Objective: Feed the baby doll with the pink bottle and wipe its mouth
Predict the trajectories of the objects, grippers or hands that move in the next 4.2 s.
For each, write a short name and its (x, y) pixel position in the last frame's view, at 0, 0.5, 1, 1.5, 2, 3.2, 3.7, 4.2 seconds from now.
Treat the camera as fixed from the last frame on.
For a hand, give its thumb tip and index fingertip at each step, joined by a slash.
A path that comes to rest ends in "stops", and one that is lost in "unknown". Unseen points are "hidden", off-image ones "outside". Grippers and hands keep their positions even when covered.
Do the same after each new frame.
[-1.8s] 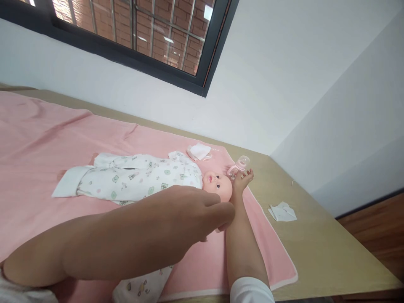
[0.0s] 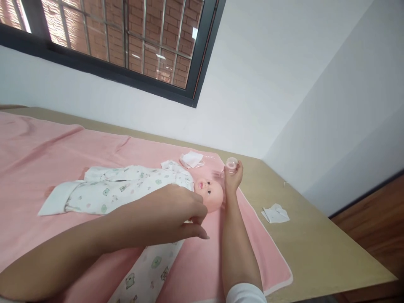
pink baby bottle: (225, 172) (191, 154) (181, 158) (174, 158) (168, 150) hidden (148, 154) (148, 154)
clear bottle cap: (232, 164) (211, 145) (192, 149) (192, 156) (211, 149) (227, 178) (227, 179) hidden
left hand: (205, 231)/(187, 232) (188, 165)/(190, 139) (178, 169)/(190, 156) (174, 165)/(187, 152) (170, 159)/(176, 146) unknown
right hand: (226, 166)/(239, 159) (195, 158)/(210, 125) (180, 161)/(190, 139) (181, 163)/(187, 146) (205, 151)/(213, 139) (226, 174)/(233, 175) (226, 174)/(233, 175) (231, 174)/(230, 172)

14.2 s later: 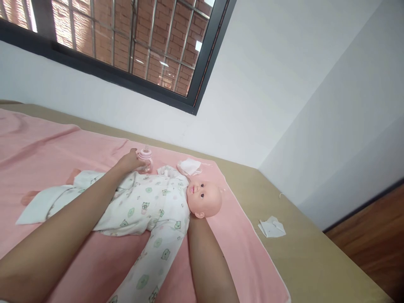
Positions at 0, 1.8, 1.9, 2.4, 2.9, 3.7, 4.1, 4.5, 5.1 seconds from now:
baby doll in white pajamas: (149, 205) (163, 211) (163, 212) (165, 209) (159, 206) stops
white tissue: (191, 165) (191, 165) (191, 165) (191, 165) (191, 165) (189, 166) (199, 172) (191, 173) (191, 177)
left hand: (147, 163)/(137, 149) (209, 187)/(205, 193) (208, 188)/(204, 193) (207, 178)/(201, 182) (190, 171)/(185, 175) (186, 167)/(181, 174) (186, 167)/(188, 162) (190, 174)/(192, 160) (190, 178)/(184, 175)

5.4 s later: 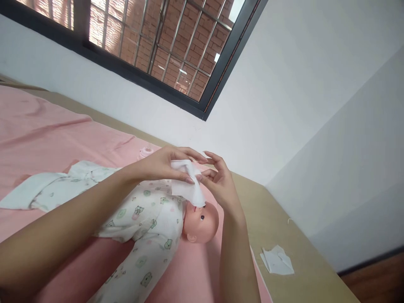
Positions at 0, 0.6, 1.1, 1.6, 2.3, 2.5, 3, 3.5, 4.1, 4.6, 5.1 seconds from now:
white tissue: (190, 183) (191, 197) (192, 203) (190, 197) (190, 197) (191, 197) (191, 205) (190, 201) (192, 198) stops
left hand: (195, 181)/(197, 175) (193, 201)/(191, 201) (189, 205)/(188, 207) (187, 197)/(184, 198) (182, 190)/(194, 197) (181, 187)/(194, 196) (180, 194)/(188, 207) (180, 190)/(188, 200) (185, 195)/(189, 203) (180, 194)/(185, 203) (183, 189)/(188, 198)
right hand: (198, 173)/(205, 152) (203, 182)/(204, 179) (201, 188)/(202, 186) stops

